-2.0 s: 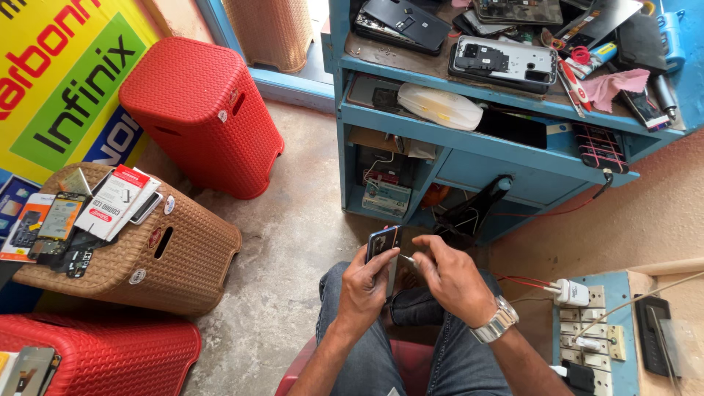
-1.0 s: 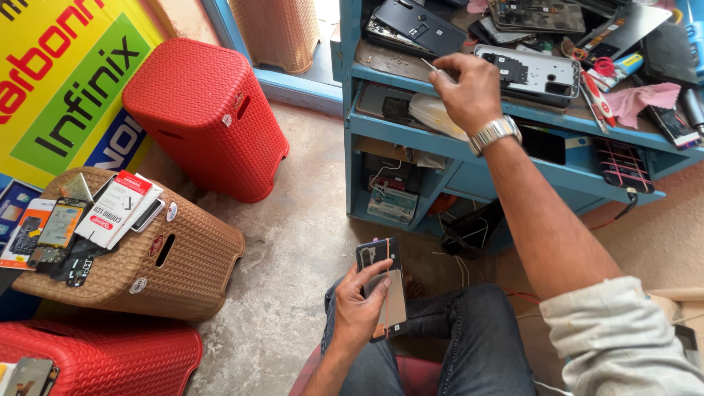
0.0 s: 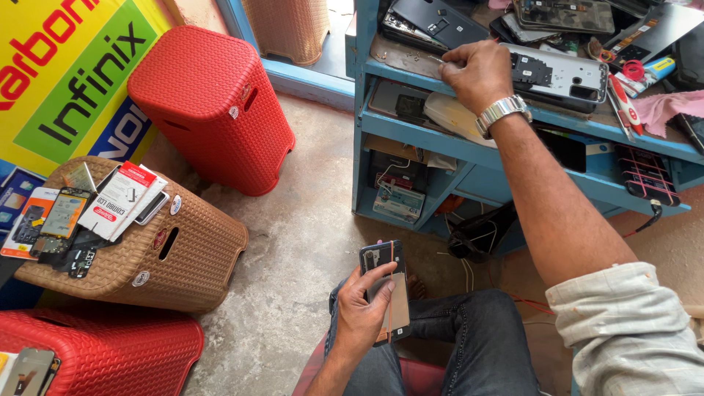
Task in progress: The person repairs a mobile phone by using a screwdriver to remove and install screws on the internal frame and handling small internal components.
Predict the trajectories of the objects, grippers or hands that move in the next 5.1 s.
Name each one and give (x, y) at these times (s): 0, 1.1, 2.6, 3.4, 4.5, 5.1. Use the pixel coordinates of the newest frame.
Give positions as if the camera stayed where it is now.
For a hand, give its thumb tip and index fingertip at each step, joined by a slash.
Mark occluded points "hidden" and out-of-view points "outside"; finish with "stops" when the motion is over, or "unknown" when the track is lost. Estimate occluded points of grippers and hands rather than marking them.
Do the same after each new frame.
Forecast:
opened phone with rubber band: (386, 290) (412, 311) (416, 305) (412, 293) (405, 281) (404, 279)
small silver screwdriver: (449, 64) (440, 313) (453, 302) (450, 311) (429, 298) (425, 295)
left hand: (394, 283)/(397, 266) (410, 293)/(419, 290) (425, 311)/(431, 307) (425, 312)/(430, 306) (410, 306)/(419, 297) (409, 309)/(417, 298)
right hand: (440, 70)/(446, 59) (426, 321)/(430, 298) (443, 310)/(454, 294) (440, 314)/(445, 292) (430, 297)/(432, 285) (433, 293)/(432, 276)

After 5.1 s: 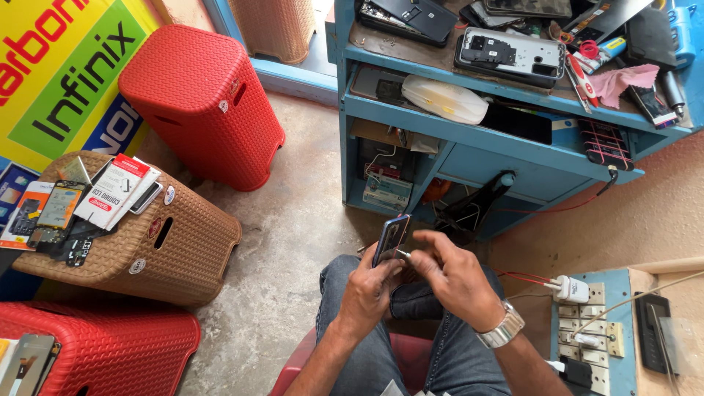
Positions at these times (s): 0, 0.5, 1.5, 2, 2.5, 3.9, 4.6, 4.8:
opened phone with rubber band: (389, 244) (389, 244) (385, 257) (386, 259) (386, 258) (385, 247) stops
small silver screwdriver: (409, 257) (417, 260) (424, 272) (423, 271) (422, 270) (434, 230) stops
left hand: (394, 272)/(402, 261) (395, 269)/(400, 259) (381, 254)/(391, 254) (380, 255)/(394, 255) (384, 258)/(395, 259) (395, 265)/(403, 258) (390, 267)/(399, 255) (387, 267)/(398, 255)
right hand: (416, 255)/(415, 240) (412, 259)/(413, 239) (415, 276)/(419, 264) (411, 274)/(414, 261) (412, 275)/(416, 262) (425, 229)/(431, 219) (423, 231)/(428, 217) (423, 229)/(425, 219)

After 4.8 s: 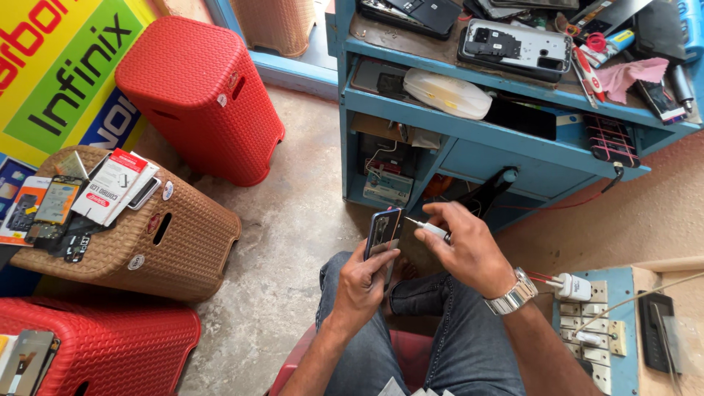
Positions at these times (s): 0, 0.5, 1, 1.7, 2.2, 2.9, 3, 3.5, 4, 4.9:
opened phone with rubber band: (384, 242) (382, 241) (381, 239) (382, 240) (382, 238) (372, 240) (370, 241) (369, 240) (384, 253) (393, 260)
small silver screwdriver: (433, 230) (427, 228) (432, 230) (433, 229) (427, 225) (429, 37) (424, 33) (431, 38) (431, 257) (432, 274)
left hand: (387, 263)/(398, 251) (387, 263)/(395, 249) (386, 262)/(396, 249) (386, 262)/(397, 249) (382, 262)/(396, 249) (381, 251)/(386, 242) (380, 251)/(385, 242) (378, 251)/(384, 243) (389, 254)/(395, 245) (399, 260)/(404, 260)
right hand: (424, 225)/(425, 215) (425, 223)/(429, 207) (423, 223)/(428, 206) (420, 227)/(431, 198) (423, 223)/(428, 200) (420, 39)/(426, 31) (416, 34)/(422, 27) (423, 37)/(431, 31) (419, 260)/(423, 246) (425, 280)/(425, 265)

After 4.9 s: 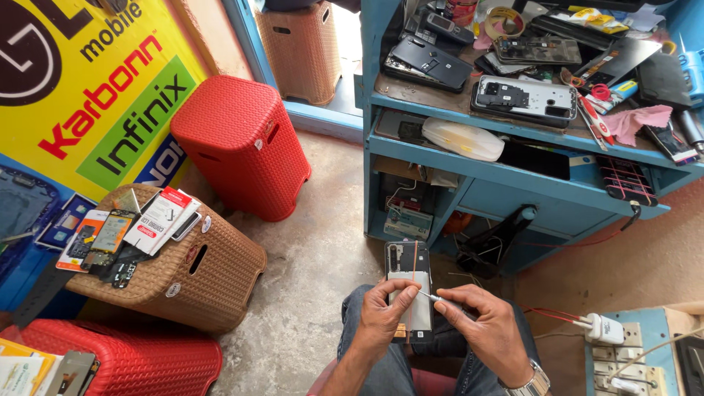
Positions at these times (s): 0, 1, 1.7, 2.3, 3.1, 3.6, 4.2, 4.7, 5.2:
opened phone with rubber band: (409, 289) (410, 292) (410, 291) (411, 291) (410, 282) (407, 276) stops
small silver screwdriver: (447, 304) (452, 305) (452, 304) (450, 301) (435, 276) (426, 276) (427, 275) (434, 277) (427, 276)
left hand: (415, 289)/(420, 290) (412, 292)/(419, 291) (411, 290)/(418, 290) (414, 290)/(420, 286) (418, 299)/(426, 291) (408, 303)/(418, 287) stops
right hand: (440, 309)/(439, 295) (443, 309)/(444, 296) (440, 308)/(443, 295) (440, 303)/(442, 291) (425, 277)/(427, 263) (425, 272)/(427, 268) (423, 276)/(426, 267) (423, 277)/(424, 254) (425, 270)/(425, 254)

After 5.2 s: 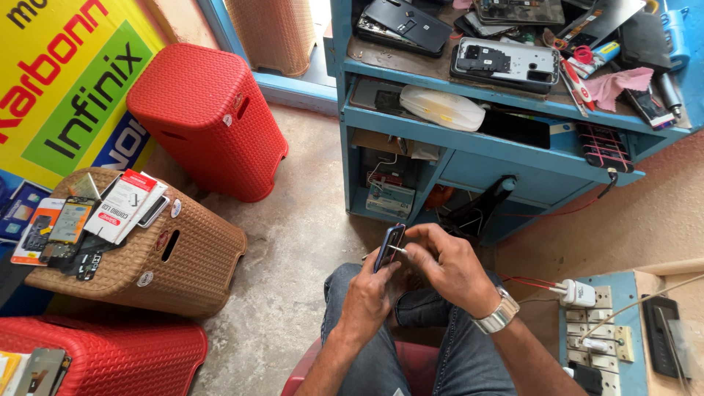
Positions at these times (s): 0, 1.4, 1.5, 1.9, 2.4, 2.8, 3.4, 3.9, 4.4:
opened phone with rubber band: (389, 251) (396, 245) (388, 232) (370, 266) (373, 270) (374, 272) (373, 274) (387, 281) (390, 283)
small silver screwdriver: (409, 254) (452, 216) (451, 236) (419, 295) (453, 129) (422, 53) (438, 122) (427, 273) (429, 277)
left hand: (395, 279)/(398, 263) (350, 261)/(368, 232) (361, 260)/(361, 226) (362, 250)/(363, 232) (372, 250)/(371, 239) (375, 253)/(372, 237) (375, 259)/(337, 226) (391, 266)/(395, 256) (389, 266)/(397, 266)
right hand: (407, 249)/(407, 232) (437, 217)/(427, 206) (436, 239)/(428, 221) (403, 300)/(404, 282) (450, 137)/(452, 117) (416, 53)/(421, 43) (433, 130)/(433, 122) (420, 281)/(421, 265) (422, 287)/(422, 269)

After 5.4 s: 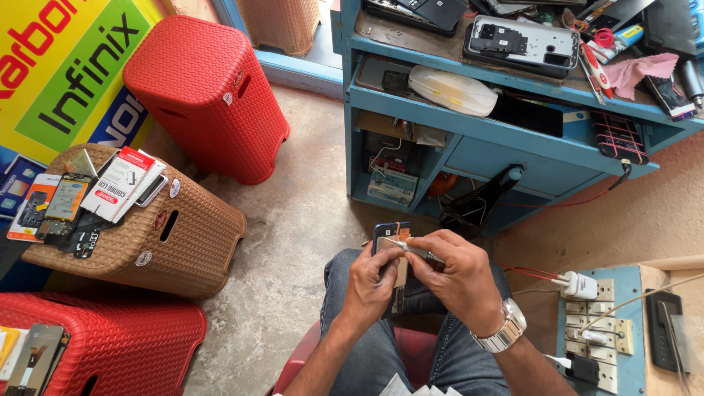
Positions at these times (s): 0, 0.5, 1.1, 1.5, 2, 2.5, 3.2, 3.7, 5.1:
opened phone with rubber band: (391, 255) (390, 253) (388, 244) (388, 243) (386, 242) stops
right hand: (409, 256)/(410, 239) (408, 258)/(408, 240) (406, 258)/(415, 246) (405, 261)/(413, 238) (407, 246)/(407, 243) (403, 256)/(411, 225) (409, 241)/(409, 227) (405, 249)/(407, 224) (400, 250)/(406, 225)

